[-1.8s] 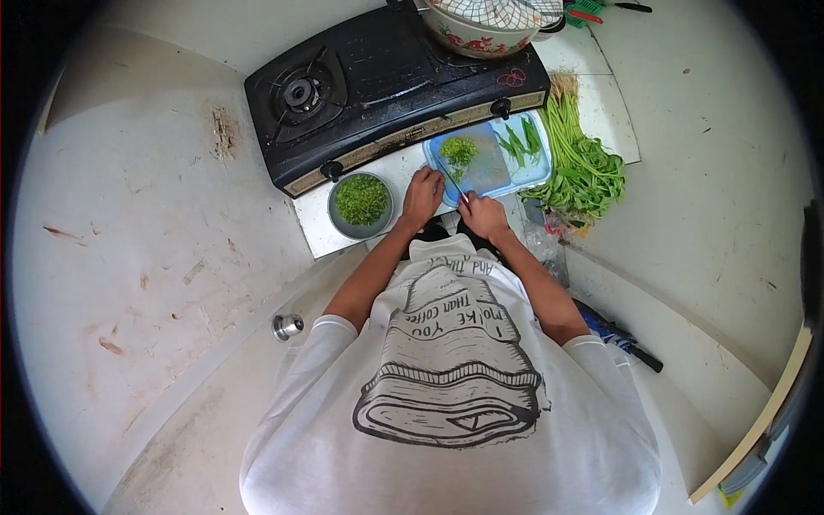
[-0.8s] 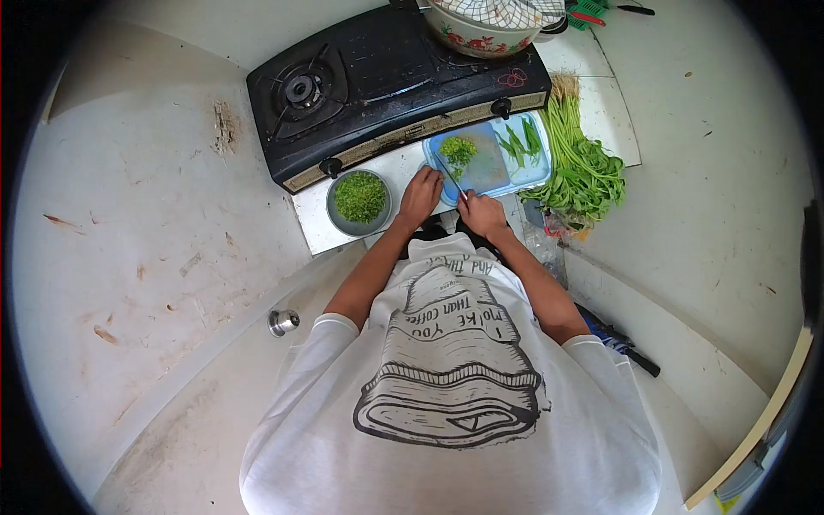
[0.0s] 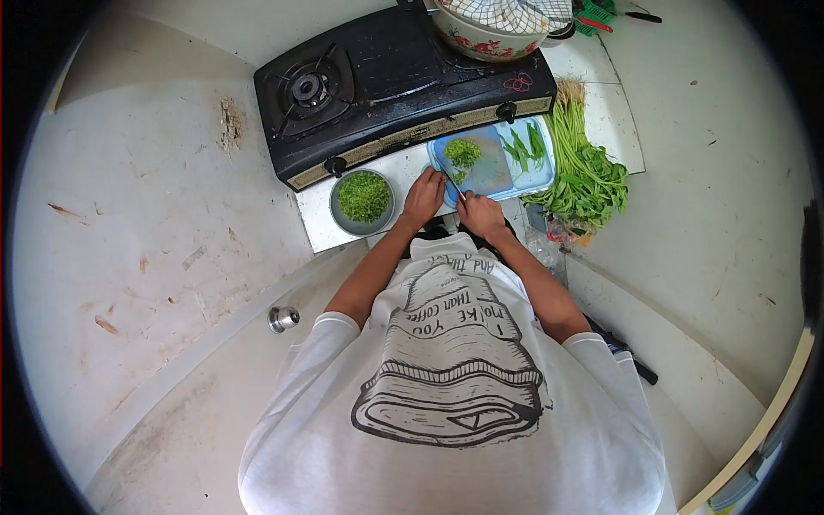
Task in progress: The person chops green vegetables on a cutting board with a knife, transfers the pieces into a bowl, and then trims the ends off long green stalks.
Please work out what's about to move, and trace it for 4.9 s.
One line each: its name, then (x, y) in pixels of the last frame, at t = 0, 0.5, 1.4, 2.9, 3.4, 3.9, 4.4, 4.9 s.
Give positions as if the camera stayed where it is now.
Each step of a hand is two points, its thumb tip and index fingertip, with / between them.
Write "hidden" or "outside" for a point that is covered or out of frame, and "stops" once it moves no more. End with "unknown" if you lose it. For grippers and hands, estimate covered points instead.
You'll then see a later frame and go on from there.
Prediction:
red-handled kitchen knife: (456, 187) (455, 189) (457, 189) (458, 188) (458, 186) (457, 190) (469, 172) (489, 176)
right hand: (459, 201)/(470, 201) (459, 203)/(470, 203) (461, 203)/(471, 204) (462, 201)/(473, 203) (460, 200)/(471, 201) (459, 201)/(470, 202) (476, 186)/(488, 182) (501, 185)/(508, 178)

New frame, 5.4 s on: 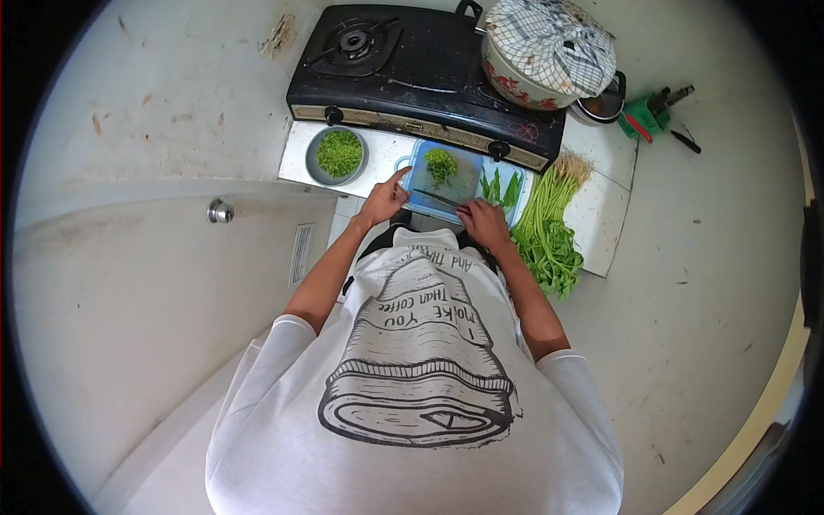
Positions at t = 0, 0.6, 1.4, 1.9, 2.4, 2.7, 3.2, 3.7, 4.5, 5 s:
red-handled kitchen knife: (445, 202) (451, 183) (457, 200) (506, 229) (520, 273) (527, 271) (538, 243) (540, 200) (457, 157) (448, 136)
leafy green sprigs: (492, 188) (492, 188) (492, 188) (492, 188) (516, 187) (519, 184) (506, 191) (489, 195) (439, 208) (406, 178)
left hand: (407, 194)/(410, 168) (395, 220)/(394, 195) (420, 188)/(428, 162) (466, 190)/(477, 184) (500, 207)/(512, 215) (507, 208)/(515, 212) (522, 182)/(526, 179) (497, 186)/(500, 180) (444, 201)/(444, 178) (400, 159)/(412, 162)
right hand: (460, 215)/(468, 208) (462, 190)/(472, 186) (468, 219)/(476, 213) (500, 245)/(507, 247) (511, 276)/(513, 279) (518, 276)/(519, 279) (530, 251)/(532, 254) (525, 220)/(526, 230) (448, 195)/(454, 190) (420, 168)/(430, 170)

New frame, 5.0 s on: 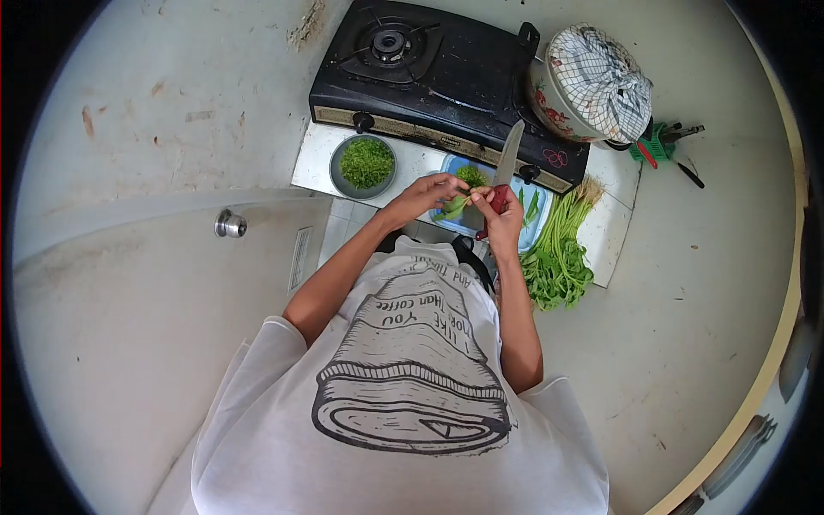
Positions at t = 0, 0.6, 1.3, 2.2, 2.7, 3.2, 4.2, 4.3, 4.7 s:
red-handled kitchen knife: (506, 167) (500, 175) (453, 181) (561, 219) (572, 207) (566, 217) (465, 211) stops
leafy green sprigs: (456, 203) (445, 204) (408, 201) (482, 213) (475, 207) (461, 203) (444, 203) stops
left hand: (457, 186)/(463, 187) (453, 194)/(459, 192) (420, 185)/(421, 181) (498, 205)/(499, 203) (489, 198)/(491, 196) (477, 199)/(477, 197) (446, 208)/(450, 203) stops
right hand: (475, 196)/(486, 200) (469, 191)/(479, 200) (454, 212)/(466, 202) (546, 234)/(552, 228) (550, 220)/(555, 220) (547, 234)/(550, 230) (472, 229)/(480, 229) stops

